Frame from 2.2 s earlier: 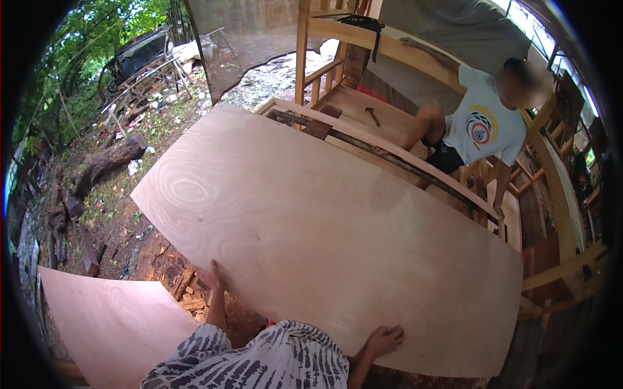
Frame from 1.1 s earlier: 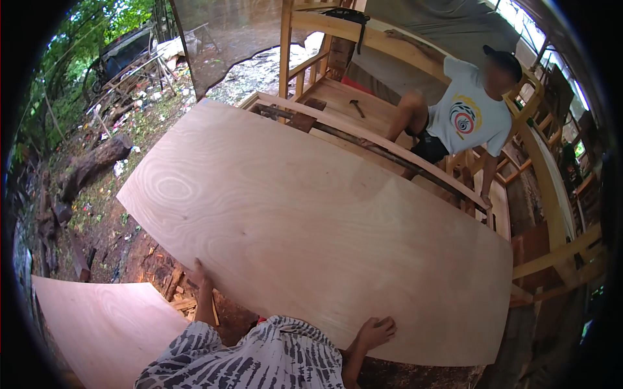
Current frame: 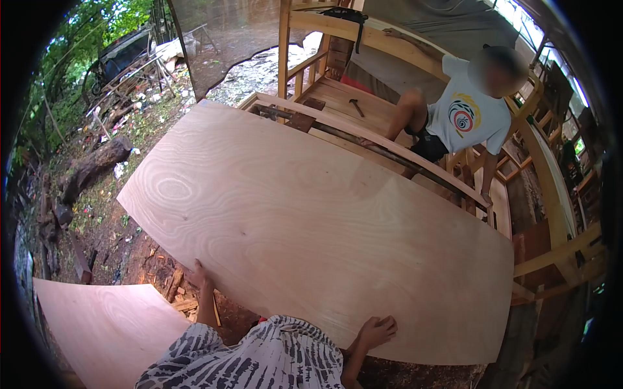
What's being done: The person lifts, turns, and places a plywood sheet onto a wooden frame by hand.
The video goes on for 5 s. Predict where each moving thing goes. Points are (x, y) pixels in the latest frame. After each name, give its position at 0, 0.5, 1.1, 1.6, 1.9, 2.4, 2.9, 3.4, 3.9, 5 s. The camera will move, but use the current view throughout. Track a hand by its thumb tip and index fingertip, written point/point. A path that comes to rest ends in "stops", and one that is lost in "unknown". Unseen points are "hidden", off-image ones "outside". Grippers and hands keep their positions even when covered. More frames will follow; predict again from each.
large plywood sheet: (313, 231) (314, 232) (314, 232) (314, 233) (314, 232) (336, 237) (336, 239) (335, 239) (319, 237) (301, 235)
right hand: (379, 320)/(391, 319) (379, 320)/(392, 319) (379, 321)/(392, 319) (379, 321)/(391, 320) (379, 321)/(392, 320) (379, 320)/(392, 319) (379, 320)/(392, 319) (379, 320)/(392, 319) (382, 320)/(392, 320) (373, 308)/(371, 321)

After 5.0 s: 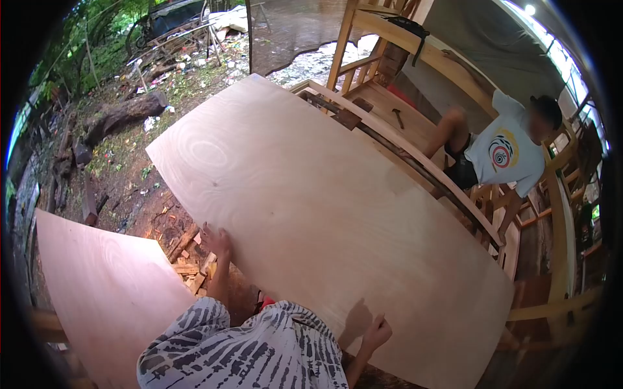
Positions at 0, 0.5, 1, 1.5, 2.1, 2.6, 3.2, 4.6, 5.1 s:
large plywood sheet: (328, 228) (327, 228) (369, 257) (373, 248) (380, 261) (372, 254) (350, 234) (362, 243) (390, 266)
left hand: (219, 231)/(203, 224) (221, 230)/(203, 223) (216, 223)/(211, 226) (213, 221)/(217, 227) (220, 221)/(222, 230) (217, 223)/(215, 232) (216, 226)/(209, 229) (219, 224)/(217, 229) (236, 221)/(239, 233)
right hand: (382, 313)/(376, 326) (363, 309)/(363, 320) (372, 311)/(368, 323) (373, 328)/(368, 332) (374, 328)/(368, 331) (376, 327)/(369, 331) (374, 327)/(368, 332) (341, 318)/(345, 324) (340, 317)/(342, 321)

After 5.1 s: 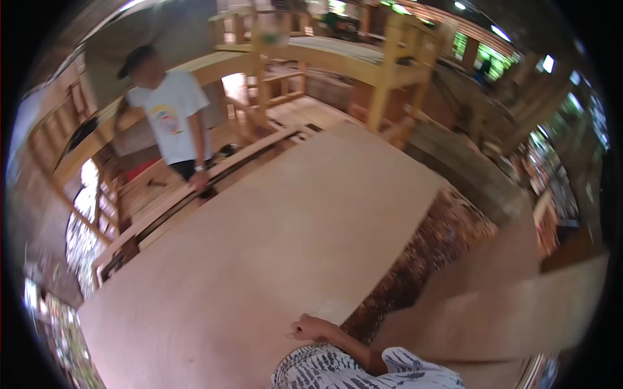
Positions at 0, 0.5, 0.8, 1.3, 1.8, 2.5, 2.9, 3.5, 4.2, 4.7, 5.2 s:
large plywood sheet: (268, 261) (273, 255) (250, 275) (238, 284) (238, 286) (252, 276) (254, 276) (235, 285) (223, 293) (218, 294) (214, 305)
left hand: outside (196, 388)/outside outside stops
right hand: (294, 333)/(301, 330) (289, 334)/(300, 336) (281, 331)/(294, 331) (277, 332)/(288, 333) (279, 325)/(282, 330) (276, 319)/(285, 325) (280, 317)/(288, 322) (279, 318)/(283, 321) (282, 322)/(286, 319) (278, 324)/(286, 320) (281, 318)/(289, 315)

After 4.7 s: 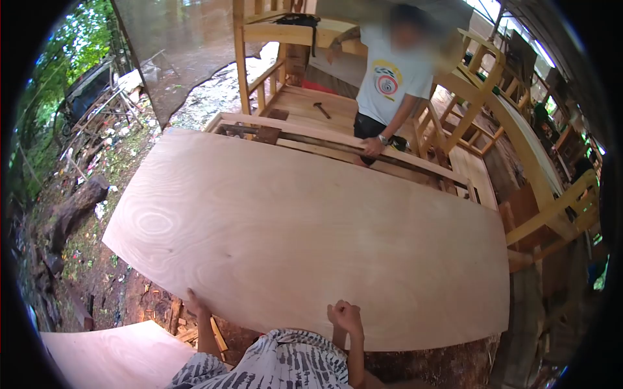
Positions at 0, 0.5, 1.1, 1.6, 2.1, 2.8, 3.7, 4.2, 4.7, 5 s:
large plywood sheet: (308, 238) (294, 241) (289, 241) (282, 243) (285, 246) (321, 246) (324, 245) (320, 245) (320, 244) (318, 241)

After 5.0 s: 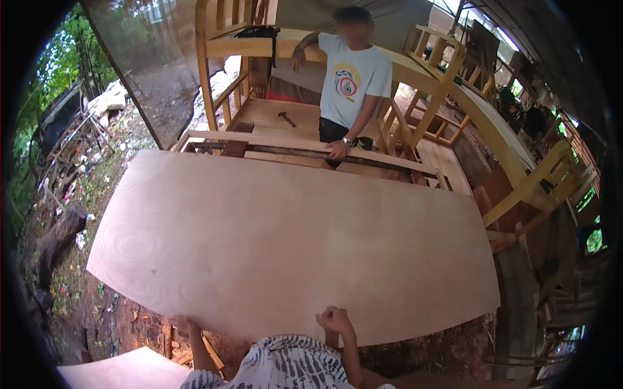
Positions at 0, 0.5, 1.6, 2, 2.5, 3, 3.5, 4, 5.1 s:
large plywood sheet: (294, 246) (290, 246) (272, 251) (273, 250) (291, 246) (292, 247) (290, 248) (285, 248) (292, 252)
right hand: (319, 313)/(326, 316) (320, 311)/(325, 315) (324, 309)/(329, 311) (328, 309)/(331, 311) (338, 307)/(340, 308) (340, 307)/(342, 307) (340, 307)/(342, 307) (339, 307)/(341, 306) (328, 332)/(325, 338)

